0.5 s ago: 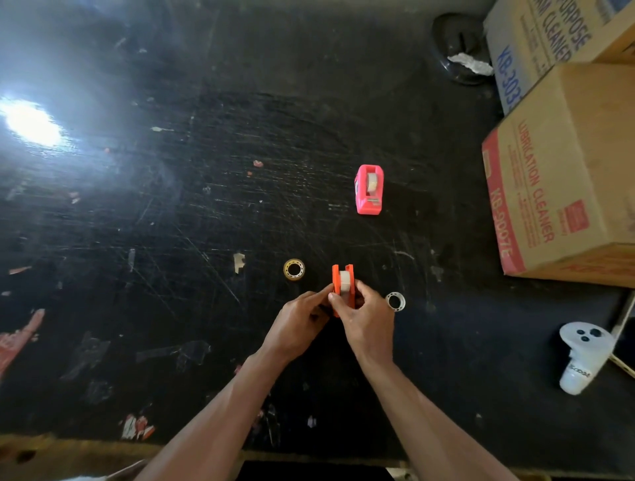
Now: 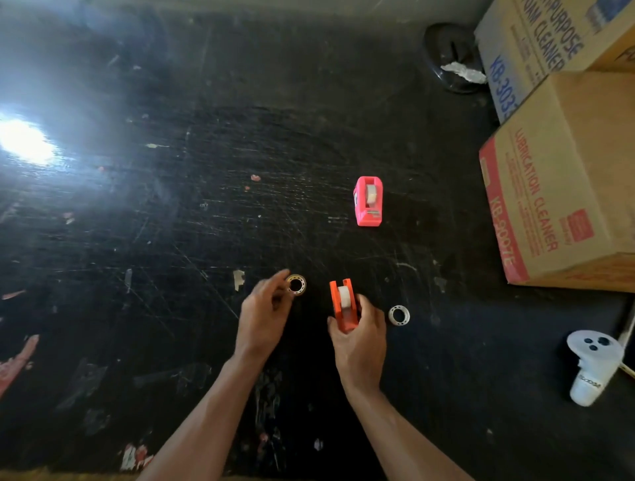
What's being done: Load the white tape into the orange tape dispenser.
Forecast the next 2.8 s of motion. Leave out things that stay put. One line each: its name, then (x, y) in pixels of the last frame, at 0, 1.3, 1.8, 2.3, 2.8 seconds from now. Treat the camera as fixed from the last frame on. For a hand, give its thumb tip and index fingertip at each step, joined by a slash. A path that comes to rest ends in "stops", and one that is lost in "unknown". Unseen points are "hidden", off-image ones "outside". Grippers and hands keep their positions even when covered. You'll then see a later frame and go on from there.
orange tape dispenser: (344, 303) (325, 196) stops
brownish tape roll: (296, 285) (296, 285) (296, 285) (296, 285) (309, 278)
clear whitish tape roll: (399, 315) (399, 315) (399, 315) (399, 315) (392, 301)
left hand: (287, 295)/(285, 267) (295, 238)/(280, 214) (289, 251)/(276, 224) (303, 305)/(274, 268) (315, 287)/(304, 264)
right hand: (329, 316)/(361, 291) (317, 201)/(333, 197) (308, 216)/(345, 203) (363, 320)/(394, 295) (382, 309)/(394, 291)

